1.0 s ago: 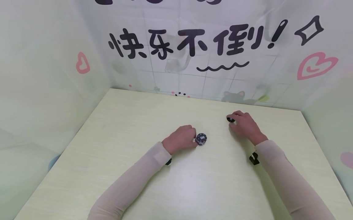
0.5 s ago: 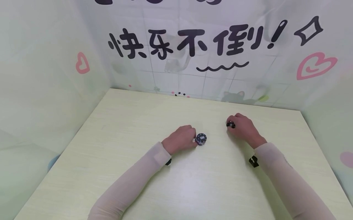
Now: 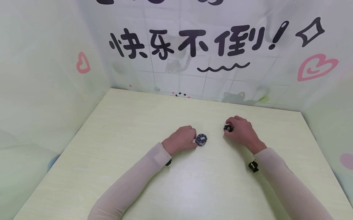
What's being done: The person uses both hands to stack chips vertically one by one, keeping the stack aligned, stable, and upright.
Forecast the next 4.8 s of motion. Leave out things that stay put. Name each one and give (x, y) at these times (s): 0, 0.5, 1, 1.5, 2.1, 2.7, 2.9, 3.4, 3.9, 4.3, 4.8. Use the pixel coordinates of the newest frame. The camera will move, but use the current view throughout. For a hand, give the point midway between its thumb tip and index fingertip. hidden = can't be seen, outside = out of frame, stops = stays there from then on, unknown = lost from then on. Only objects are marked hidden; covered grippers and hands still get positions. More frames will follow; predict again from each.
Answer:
black poker chip: (228, 128) (226, 130) (225, 131) (221, 131) (218, 130) (214, 132) (213, 132) (211, 133) (208, 134) (207, 134) (204, 135)
right hand: (222, 127) (220, 130) (218, 130) (215, 130) (212, 130) (208, 131) (207, 132) (204, 133) (202, 134) (200, 135) (198, 136)

